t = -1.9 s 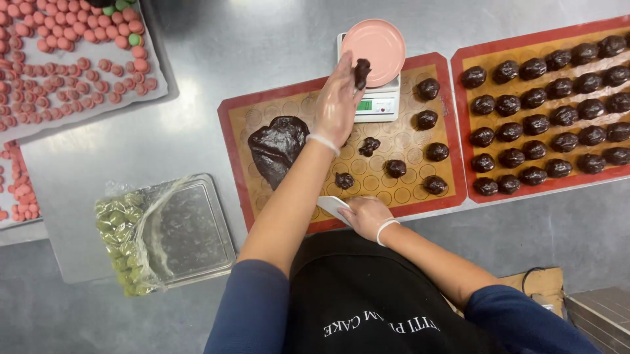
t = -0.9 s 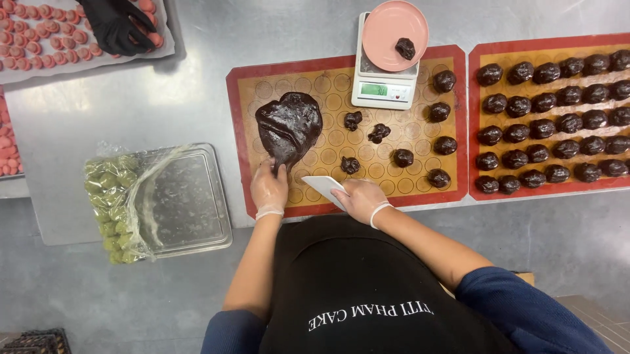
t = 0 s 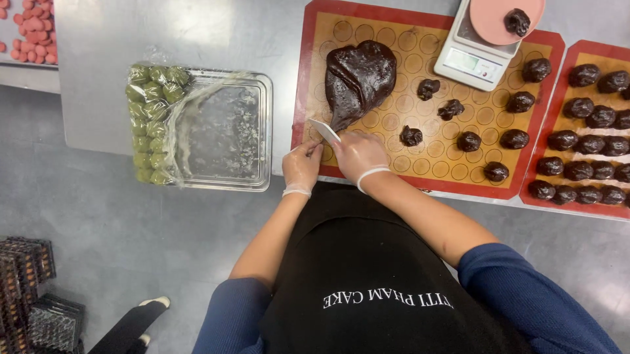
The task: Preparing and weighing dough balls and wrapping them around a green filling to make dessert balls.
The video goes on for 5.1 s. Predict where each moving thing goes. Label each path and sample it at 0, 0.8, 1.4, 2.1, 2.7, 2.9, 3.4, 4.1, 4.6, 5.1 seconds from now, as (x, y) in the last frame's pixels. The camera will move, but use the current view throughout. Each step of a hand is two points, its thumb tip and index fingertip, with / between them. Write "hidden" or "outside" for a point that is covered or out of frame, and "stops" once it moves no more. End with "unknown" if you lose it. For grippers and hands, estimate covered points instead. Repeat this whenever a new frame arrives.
white plastic dough scraper: (324, 131) (399, 180) (403, 179) (405, 178) (403, 177) (404, 177) (406, 177) (482, 234) (474, 205) (410, 164)
large chocolate dough mass: (359, 79) (365, 71) (365, 71) (365, 71) (365, 71) (365, 71) (365, 71) (365, 71) (365, 71) (372, 93)
small chocolate dough piece: (517, 22) (517, 22) (517, 22) (517, 22) (514, 37) (513, 38) (504, 13) (471, 112) (453, 168) (453, 168)
left hand: (320, 145)/(317, 141) (415, 89)/(412, 82) (516, 22)/(520, 19) (453, 30)/(453, 22) (499, 55)/(502, 9) (505, 59)/(492, 27) (494, 14)/(495, 9) (422, 180)/(454, 175) (373, 149)/(332, 114) (349, 135)/(346, 117)
right hand: (332, 142)/(344, 150) (410, 189)/(418, 196) (413, 190)/(416, 197) (414, 185)/(418, 195) (413, 185)/(416, 196) (412, 186)/(416, 196) (416, 185)/(419, 195) (491, 237)/(482, 240) (482, 210)/(477, 214) (414, 170)/(421, 176)

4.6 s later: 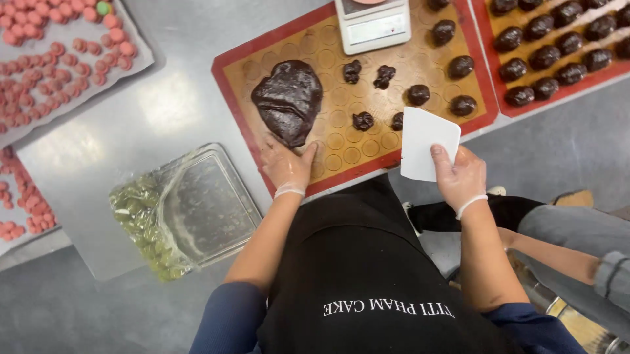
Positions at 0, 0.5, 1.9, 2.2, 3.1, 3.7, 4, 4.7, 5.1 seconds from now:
white plastic dough scraper: (428, 145) (346, 142) (338, 146) (341, 151) (332, 155) (296, 152) (302, 151) (346, 152) (347, 142)
small chocolate dough piece: hidden hidden outside outside (302, 165) (297, 166) (269, 168) outside outside
left hand: (317, 145)/(265, 135) (292, 144)/(280, 130) outside outside (307, 166)/(303, 158) (307, 166)/(296, 158) (280, 170)/(274, 165) outside (309, 96)/(304, 97)
right hand: (435, 146)/(438, 150) (350, 146)/(364, 146) (349, 155)/(361, 157) (351, 155)/(362, 159) (339, 158)/(351, 159) (304, 161)/(315, 164) (310, 156)/(323, 157) (355, 157)/(365, 162) (357, 147)/(366, 153)

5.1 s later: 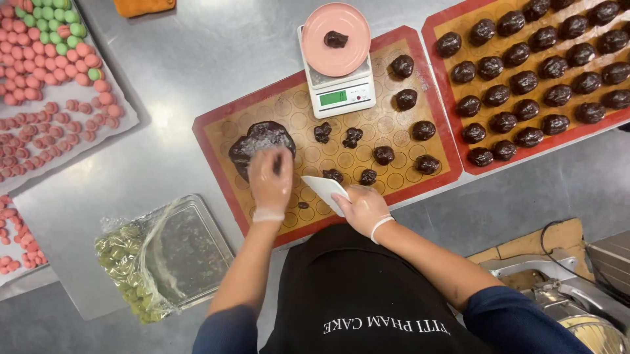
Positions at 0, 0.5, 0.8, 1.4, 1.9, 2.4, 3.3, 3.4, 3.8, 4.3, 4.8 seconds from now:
white plastic dough scraper: (326, 192) (326, 193) (321, 201) (305, 197) (274, 189) (342, 203) (339, 199) (334, 200) (330, 200) (332, 199) (337, 195)
large chocolate dough mass: (258, 146) (258, 146) (258, 146) (270, 145) (268, 144) (268, 144) (268, 144) (267, 152) (272, 152) (268, 150) (275, 144)
left hand: (288, 153)/(284, 154) (289, 192)/(288, 185) (275, 186)/(269, 183) (279, 188)/(274, 186) (267, 194)/(265, 193) (290, 142)/(279, 123) (286, 150)/(242, 141) (292, 177)/(243, 171) (281, 179)/(250, 169) (260, 173)/(252, 159) (270, 156)/(270, 133)
right hand: (334, 198)/(344, 202) (332, 199)/(343, 202) (326, 206)/(339, 208) (308, 201)/(324, 202) (281, 194)/(294, 194) (349, 207)/(362, 210) (351, 204)/(364, 207) (346, 204)/(358, 206) (342, 205)/(353, 206) (344, 204)/(355, 205) (349, 201)/(357, 202)

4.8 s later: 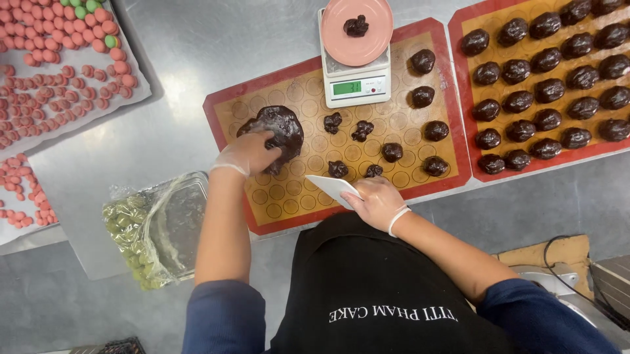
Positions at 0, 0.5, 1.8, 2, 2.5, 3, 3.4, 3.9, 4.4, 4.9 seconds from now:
white plastic dough scraper: (333, 189) (343, 186) (375, 187) (363, 194) (333, 204) (395, 210) (443, 209) (426, 199) (338, 195) (271, 164)
large chocolate dough mass: (276, 133) (261, 128) (280, 131) (285, 128) (281, 129) (281, 129) (281, 129) (281, 129) (281, 129) (289, 130)
small chocolate dough piece: (355, 27) (361, 34) (308, 182) (308, 182) (308, 182) (336, 188) (415, 109) (408, 115) stops
left hand: (270, 144)/(272, 121) (364, 47)/(355, 17) (298, 161)/(255, 150) (295, 154)/(263, 141) (304, 192)/(282, 167) (343, 195)/(348, 180) (420, 114)/(420, 89) (288, 162)/(249, 156) (276, 166)/(276, 156) (232, 222)/(235, 208)
right hand: (344, 196)/(352, 198) (354, 192)/(361, 194) (382, 195)/(384, 194) (366, 201)/(372, 200) (335, 210)/(349, 213) (398, 217)/(404, 219) (447, 215)/(446, 220) (431, 205)/(432, 206) (345, 206)/(356, 206) (289, 177)/(287, 169)

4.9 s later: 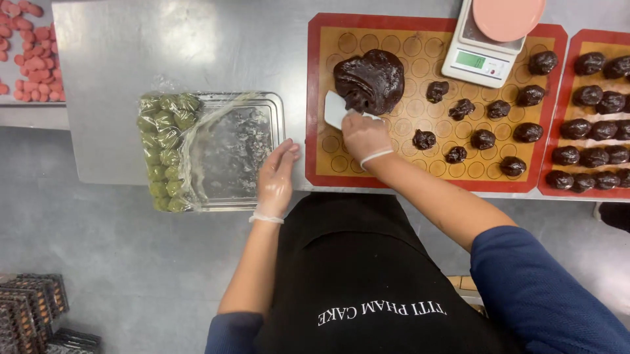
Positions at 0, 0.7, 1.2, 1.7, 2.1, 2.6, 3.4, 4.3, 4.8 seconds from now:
white plastic dough scraper: (338, 110) (424, 101) (379, 116) (352, 122) (342, 116) (372, 138) (383, 152) (491, 185) (492, 168)
small chocolate dough piece: hidden hidden hidden hidden (343, 133) (347, 138) (320, 134) (506, 22) (515, 16)
left hand: (290, 153)/(290, 141) (377, 119)/(343, 95) (341, 155)/(333, 143) (350, 142)/(347, 139) (346, 148)/(343, 144) (355, 145)/(337, 128) (322, 143)/(307, 121) (491, 28)/outside (409, 83)/(399, 64)
right hand: (351, 130)/(352, 121) (426, 109)/(429, 115) (386, 124)/(395, 124) (359, 124)/(371, 128) (349, 121)/(359, 124) (380, 150)/(391, 155) (393, 162)/(403, 171) (501, 197)/(487, 197) (505, 178)/(492, 178)

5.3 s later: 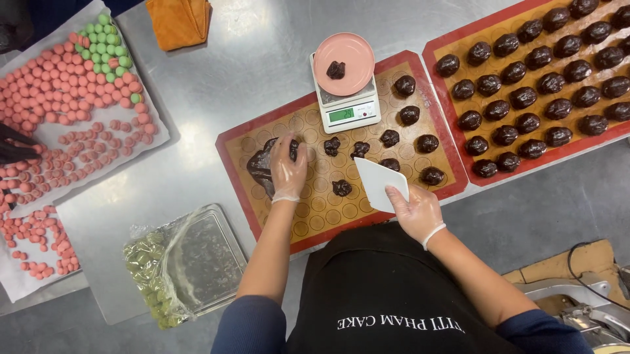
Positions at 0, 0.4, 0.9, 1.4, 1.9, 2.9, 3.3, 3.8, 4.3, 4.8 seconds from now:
white plastic dough scraper: (381, 184) (397, 178) (413, 171) (411, 182) (406, 211) (267, 210) (293, 220) (343, 210) (325, 211) (300, 218)
large chocolate dough mass: (264, 165) (264, 165) (264, 165) (264, 165) (264, 165) (281, 162) (285, 159) stops
small chocolate dough piece: (336, 70) (340, 70) (321, 85) (349, 212) stops
small chocolate dough piece: hidden hidden hidden hidden hidden (280, 225) (270, 240) (283, 195) (300, 219) (301, 222)
left hand: (304, 144)/(292, 132) (347, 82)/(333, 54) (324, 87)/(320, 69) (351, 222)/(347, 212) (291, 201)/(259, 194) (284, 227)/(276, 219) (271, 243)/(265, 236) (282, 196)/(276, 183) (301, 228)/(291, 231) (307, 225)/(298, 217)
right hand: (388, 190)/(389, 188) (404, 183)/(402, 180) (418, 173)/(418, 174) (416, 187)/(418, 186) (412, 217)/(415, 218) (274, 215)/(290, 214) (303, 226)/(314, 224) (347, 218)/(355, 216) (331, 218)/(344, 218) (309, 227)/(324, 229)

